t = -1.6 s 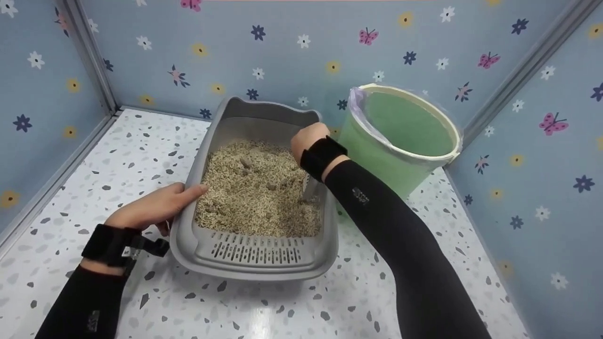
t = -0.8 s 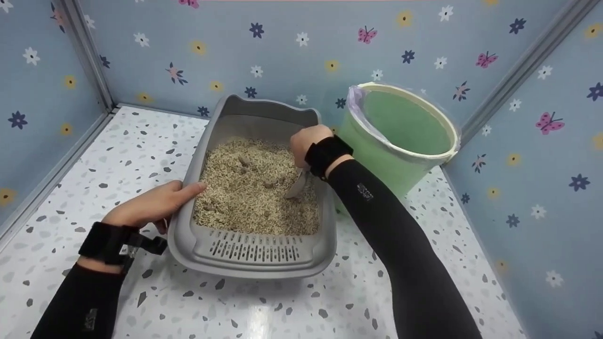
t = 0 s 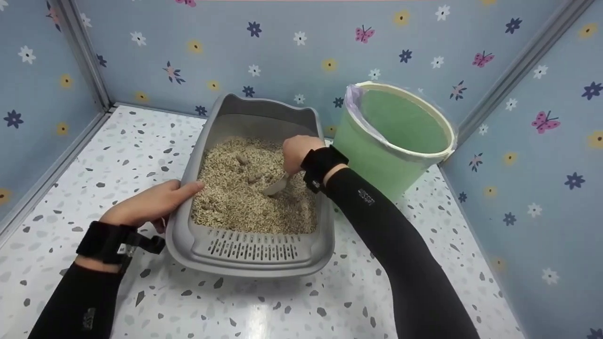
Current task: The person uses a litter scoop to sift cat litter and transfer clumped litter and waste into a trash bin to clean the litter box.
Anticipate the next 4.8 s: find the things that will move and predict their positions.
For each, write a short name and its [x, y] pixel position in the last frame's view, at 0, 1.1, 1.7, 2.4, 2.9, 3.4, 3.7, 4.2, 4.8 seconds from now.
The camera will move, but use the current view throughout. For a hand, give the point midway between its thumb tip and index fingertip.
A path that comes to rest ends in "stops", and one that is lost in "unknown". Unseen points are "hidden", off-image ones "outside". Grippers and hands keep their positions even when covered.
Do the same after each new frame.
white slotted litter scoop: [276, 186] [259, 165] [253, 175] [229, 171] [228, 169] [227, 164] [230, 159] [243, 154] [246, 141]
right hand: [287, 160] [273, 156] [269, 169] [248, 170] [247, 171] [249, 167] [254, 163] [263, 160] [266, 154]

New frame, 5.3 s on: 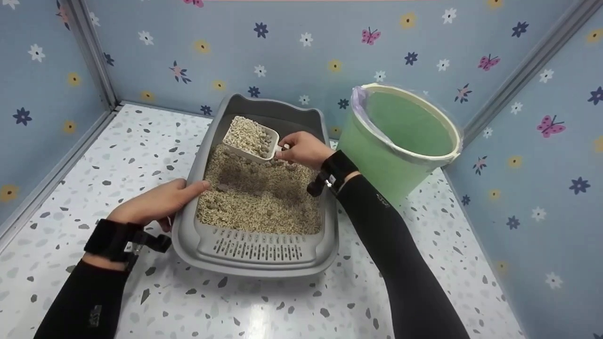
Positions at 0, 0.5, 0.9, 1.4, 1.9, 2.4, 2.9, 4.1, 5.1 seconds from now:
white slotted litter scoop: [252, 139] [253, 139] [253, 136] [265, 129] [281, 151] [291, 166] [290, 163] hidden [295, 173]
right hand: [271, 152] [271, 152] [271, 150] [282, 146] [301, 161] [312, 171] [312, 169] unknown

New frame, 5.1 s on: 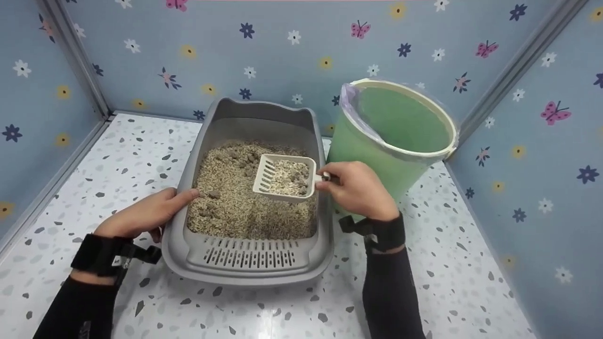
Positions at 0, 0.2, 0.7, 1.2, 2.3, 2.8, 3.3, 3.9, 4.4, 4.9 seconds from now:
white slotted litter scoop: [285, 177] [281, 178] [280, 182] [274, 180] [268, 180] [280, 181] [291, 183] [269, 190] [275, 187] [276, 192]
gray litter clumps: [296, 177] [290, 177] [287, 183] [279, 181] [270, 179] [281, 182] [292, 185] [271, 196] [275, 193] [277, 197]

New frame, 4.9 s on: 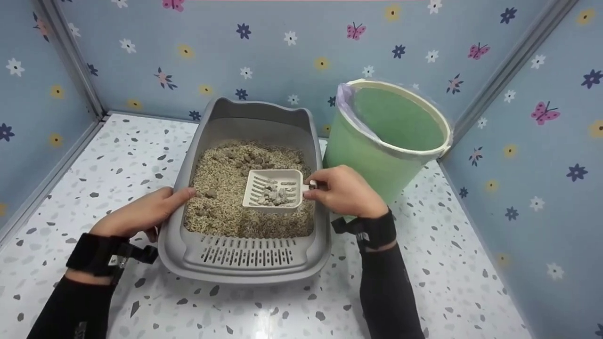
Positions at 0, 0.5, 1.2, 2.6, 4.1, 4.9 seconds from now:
white slotted litter scoop: [274, 190] [276, 178] [336, 116] [386, 104] [291, 129] [233, 134]
gray litter clumps: [275, 196] [278, 183] [338, 119] [386, 110] hidden hidden
right hand: [300, 190] [302, 184] [359, 134] [406, 115] [318, 138] [250, 137]

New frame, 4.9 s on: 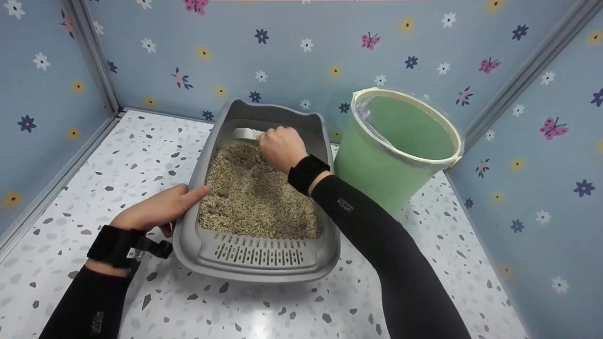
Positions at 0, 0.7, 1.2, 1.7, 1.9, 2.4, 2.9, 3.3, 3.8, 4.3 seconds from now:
white slotted litter scoop: [248, 136] [243, 150] [253, 154] [231, 186] [243, 177] [268, 161] [263, 151] [279, 160] [278, 161] [278, 175]
right hand: [264, 139] [259, 154] [274, 151] [252, 164] [262, 156] [286, 140] [280, 139] [293, 144] [295, 142] [294, 152]

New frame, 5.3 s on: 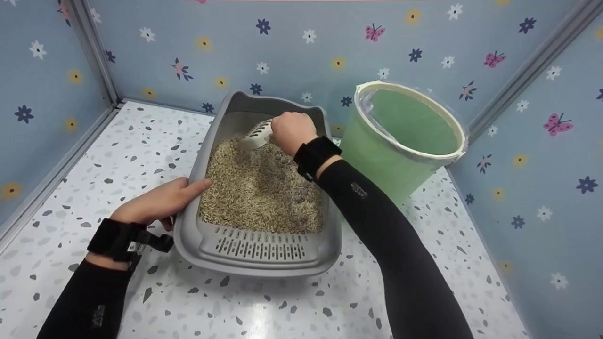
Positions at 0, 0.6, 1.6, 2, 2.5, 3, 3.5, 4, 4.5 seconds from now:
white slotted litter scoop: [257, 136] [274, 153] [285, 157] [292, 157] [299, 141] [298, 170] [306, 196] [304, 197] hidden
right hand: [274, 132] [288, 140] [290, 143] [297, 149] [305, 135] [314, 152] [311, 166] [301, 166] [284, 187]

